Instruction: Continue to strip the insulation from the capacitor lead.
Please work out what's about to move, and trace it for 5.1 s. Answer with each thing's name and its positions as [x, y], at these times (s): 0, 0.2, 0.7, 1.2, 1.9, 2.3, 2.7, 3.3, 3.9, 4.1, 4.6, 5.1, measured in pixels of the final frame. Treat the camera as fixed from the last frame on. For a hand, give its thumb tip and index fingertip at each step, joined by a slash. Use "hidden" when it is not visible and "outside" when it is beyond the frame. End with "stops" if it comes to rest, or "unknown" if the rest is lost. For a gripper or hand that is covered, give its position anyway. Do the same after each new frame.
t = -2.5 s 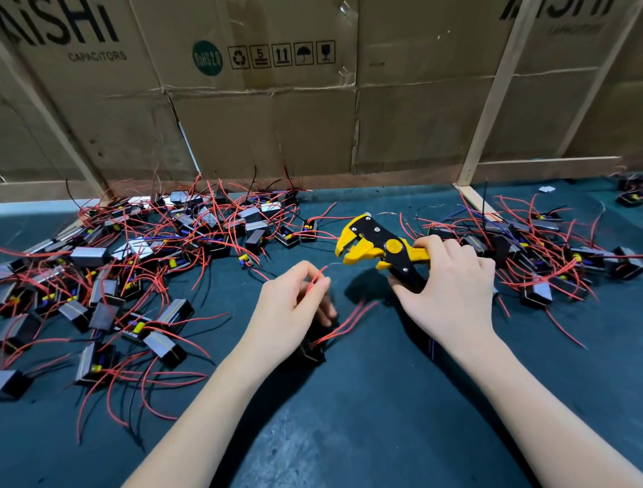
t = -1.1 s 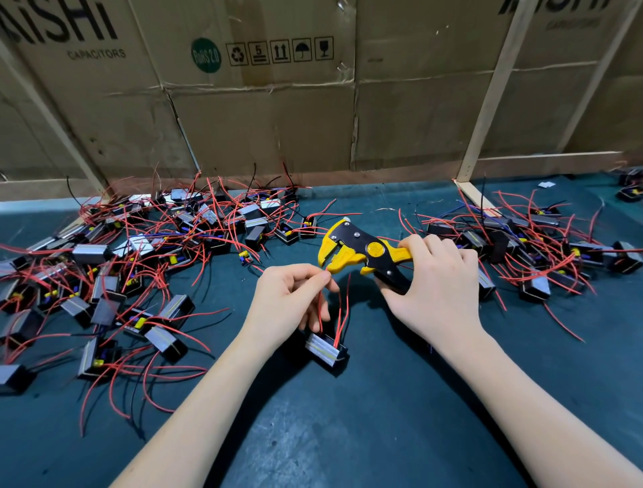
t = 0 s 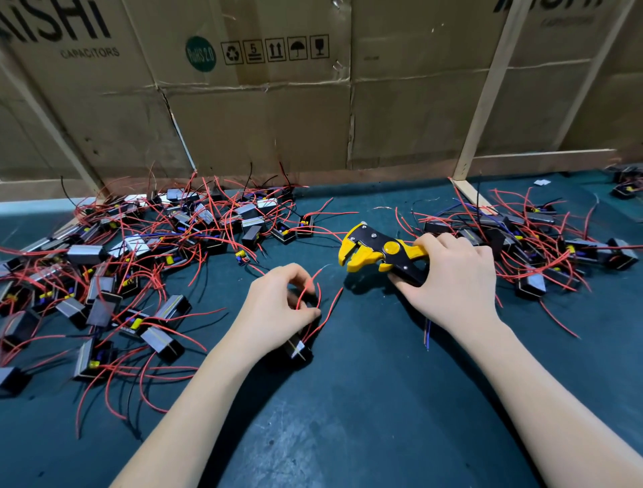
yellow and black wire stripper: [386, 252] [385, 249] [377, 250] [372, 253] [374, 252] [374, 247] [401, 225] [408, 218] [402, 223] [401, 223] [400, 225] [392, 232]
black capacitor module with red leads: [297, 348] [293, 339] [285, 334] [285, 327] [283, 328] [286, 326] [369, 306] [413, 279] [413, 279] [413, 279] [413, 279] hidden
left hand: [316, 312]/[309, 296] [316, 299]/[313, 283] [326, 281]/[333, 284] [323, 273]/[330, 279] [323, 275]/[329, 281] [325, 275]/[329, 284] [338, 293]/[339, 270] [234, 270]/[239, 262] [236, 269]/[236, 267] [236, 270]/[235, 272] [232, 268]/[229, 267] [248, 244]/[242, 248]
right hand: [392, 273]/[420, 255] [392, 272]/[419, 253] [384, 275]/[411, 253] [379, 279]/[404, 259] [381, 275]/[409, 265] [386, 270]/[413, 262] [407, 248]/[437, 229] [413, 241]/[442, 221] [411, 246]/[433, 224] [411, 247]/[434, 224] [410, 250]/[433, 226] [406, 259]/[425, 232]

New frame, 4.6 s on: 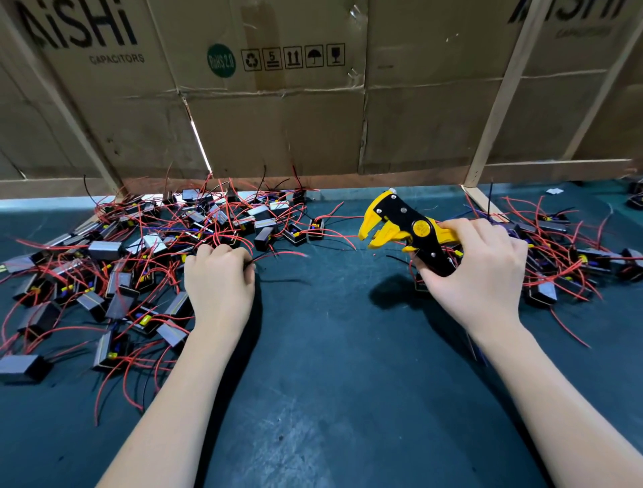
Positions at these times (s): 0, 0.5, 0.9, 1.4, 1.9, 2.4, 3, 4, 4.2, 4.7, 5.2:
yellow and black wire stripper: [411, 229] [402, 236] [405, 234] [409, 233] [410, 232] [399, 240] [400, 239] [393, 246] [394, 244] [391, 244] [387, 249]
small green circuit board with red leads: hidden hidden hidden [343, 293] [284, 250] [326, 270] [326, 259] [323, 255] [339, 275] [330, 258] [335, 267]
left hand: [245, 267]/[242, 267] [261, 245]/[256, 248] [306, 256]/[302, 253] [357, 296]/[347, 298] [284, 227]/[291, 265] [327, 259]/[340, 276] [341, 273]/[340, 260] [321, 257]/[314, 253] [353, 281]/[337, 275] [322, 254]/[328, 258] [331, 260]/[322, 265]
right hand: [420, 255]/[444, 231] [416, 263]/[435, 237] [418, 264]/[439, 235] [422, 264]/[443, 235] [421, 261]/[443, 235] [410, 268]/[430, 242] [408, 268]/[429, 243] [400, 274]/[420, 252] [396, 274]/[417, 251] stops

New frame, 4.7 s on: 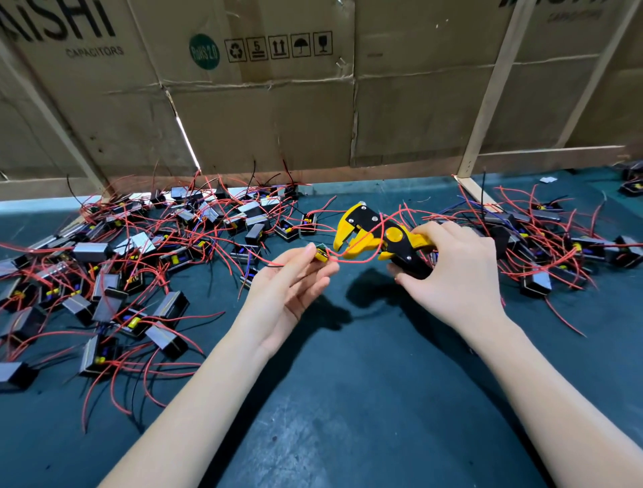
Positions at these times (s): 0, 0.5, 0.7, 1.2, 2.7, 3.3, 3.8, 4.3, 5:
yellow and black wire stripper: [384, 237] [379, 242] [402, 226] [400, 230] [391, 236] [393, 237] [385, 243] [382, 244] [394, 231]
small green circuit board with red leads: [320, 254] [326, 263] [311, 255] [328, 401] hidden [291, 323] [290, 329] [343, 309] [422, 280]
left hand: [313, 249]/[319, 253] [323, 255]/[314, 261] [306, 244]/[304, 253] [358, 313]/[316, 322] [332, 267]/[335, 280] [329, 262]/[334, 284] [320, 259]/[328, 281] [327, 265]/[332, 287] [282, 237]/[294, 240]
right hand: [391, 269]/[410, 243] [387, 271]/[408, 246] [404, 253]/[430, 232] [404, 258]/[428, 235] [402, 262]/[431, 257] [398, 265]/[426, 240] [393, 266]/[416, 243] [393, 266]/[421, 262] [398, 257]/[423, 233]

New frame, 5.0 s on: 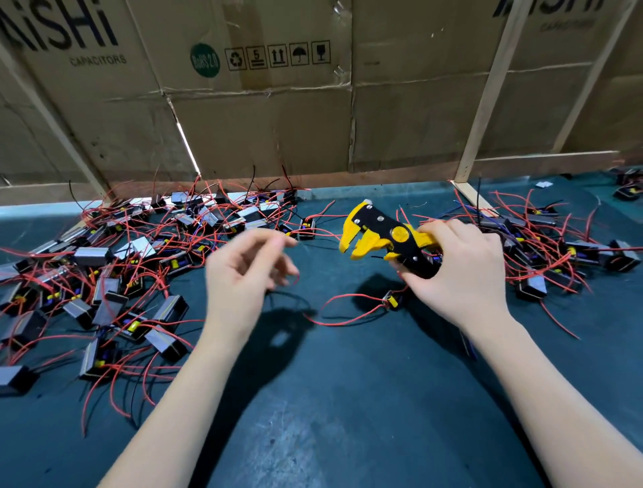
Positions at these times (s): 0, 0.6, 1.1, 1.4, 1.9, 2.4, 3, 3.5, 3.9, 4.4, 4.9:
yellow and black wire stripper: [391, 235] [385, 257] [427, 211] [437, 202] [432, 204] [414, 217] [402, 233] [386, 240] [390, 238] [397, 237] [384, 251]
black capacitor module with red and black leads: [253, 283] [253, 283] [245, 237] [249, 233] [270, 242] [335, 328] [321, 312] [322, 316] [321, 317] [322, 327] [319, 335]
left hand: [280, 241]/[292, 245] [242, 265]/[236, 245] [222, 231]/[178, 208] [234, 227]/[212, 191] [268, 241]/[244, 193] [334, 292]/[332, 296] [330, 268]/[336, 281] [330, 272]/[332, 285] [330, 274]/[332, 287] [337, 286]/[337, 297] [335, 288]/[336, 297]
right hand: [395, 261]/[420, 237] [395, 282]/[416, 258] [416, 234]/[447, 220] [424, 226]/[449, 217] [419, 229]/[444, 219] [408, 241]/[433, 223] [401, 257]/[433, 245] [386, 267]/[414, 255] [390, 266]/[416, 260] [395, 261]/[426, 247] [385, 274]/[408, 256]

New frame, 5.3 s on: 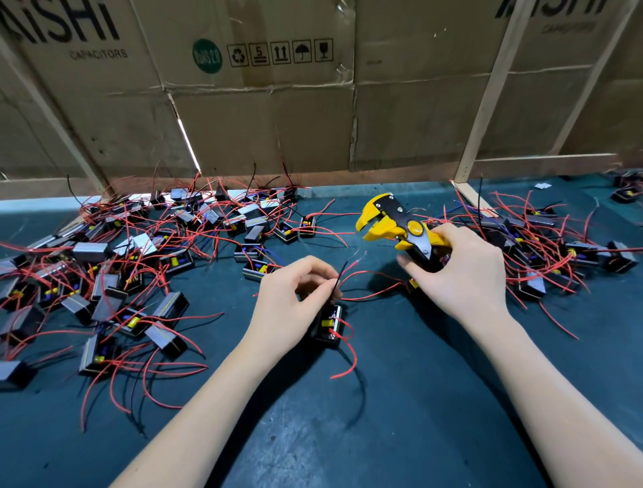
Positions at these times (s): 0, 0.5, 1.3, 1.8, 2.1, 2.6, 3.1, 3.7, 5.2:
yellow and black wire stripper: [405, 229] [395, 239] [388, 243] [390, 240] [388, 243] [392, 246] [396, 239] [387, 250] [410, 223]
black capacitor module with red and black leads: [330, 322] [319, 311] [319, 323] [318, 326] [321, 331] [314, 328] [312, 329] [313, 334] [326, 288]
left hand: [330, 283]/[333, 279] [328, 272]/[329, 273] [324, 277]/[324, 281] [323, 284]/[325, 286] [328, 287]/[329, 289] [331, 282]/[328, 288] [323, 280]/[320, 287] [328, 281]/[324, 287] [292, 257]/[302, 237]
right hand: [399, 255]/[424, 247] [395, 265]/[420, 251] [392, 268]/[417, 250] [394, 268]/[421, 249] [393, 268]/[419, 255] [397, 267]/[427, 253] [408, 265]/[434, 246] [398, 271]/[425, 253] [407, 246]/[433, 229]

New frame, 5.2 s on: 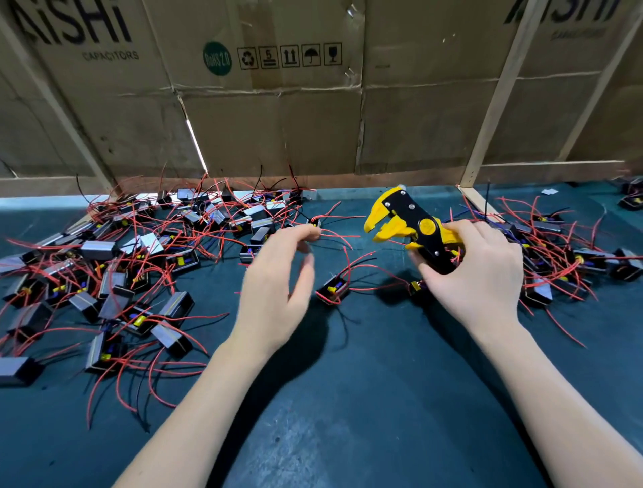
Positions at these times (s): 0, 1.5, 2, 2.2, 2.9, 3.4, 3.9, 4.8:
yellow and black wire stripper: [417, 227] [430, 222] [394, 243] [375, 257] [418, 238] [418, 238] [418, 238] [387, 250]
black capacitor module with red leads: hidden [324, 294] [322, 290] [322, 290] [327, 287] [325, 287] [315, 306] [330, 305]
black capacitor module with blue leads: [251, 254] [251, 254] [249, 256] [246, 256] [234, 254] stops
left hand: [298, 259]/[309, 239] [313, 282]/[319, 280] [236, 263]/[221, 273] [262, 258]/[249, 268] [314, 275]/[309, 280] [307, 272]/[306, 278] [321, 270]/[320, 276] [331, 279]/[335, 285]
right hand: [413, 250]/[440, 233] [407, 246]/[392, 239] [375, 270]/[366, 273] [362, 282]/[361, 293] [400, 240]/[386, 278] [393, 253]/[387, 274] [389, 259]/[382, 273] [368, 292]/[376, 285]

